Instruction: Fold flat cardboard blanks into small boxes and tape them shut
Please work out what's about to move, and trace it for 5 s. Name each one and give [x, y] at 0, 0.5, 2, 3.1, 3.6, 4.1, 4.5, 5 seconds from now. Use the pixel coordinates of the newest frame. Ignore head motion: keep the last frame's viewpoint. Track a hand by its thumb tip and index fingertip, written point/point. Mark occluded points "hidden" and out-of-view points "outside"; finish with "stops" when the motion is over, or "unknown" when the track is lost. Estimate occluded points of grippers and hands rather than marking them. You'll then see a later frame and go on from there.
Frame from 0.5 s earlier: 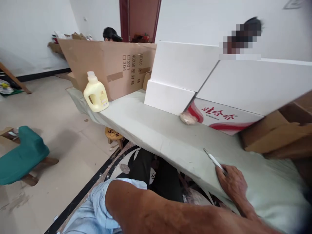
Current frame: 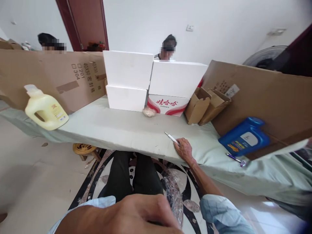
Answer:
plastic-wrapped bundle: [149, 112] [149, 112] [142, 156] [127, 174] [119, 162] [119, 162] [112, 154] [115, 157]
right hand: [175, 142]/[175, 143] [176, 142]/[175, 143] [149, 158]/[146, 152] [124, 165]/[124, 166] unknown

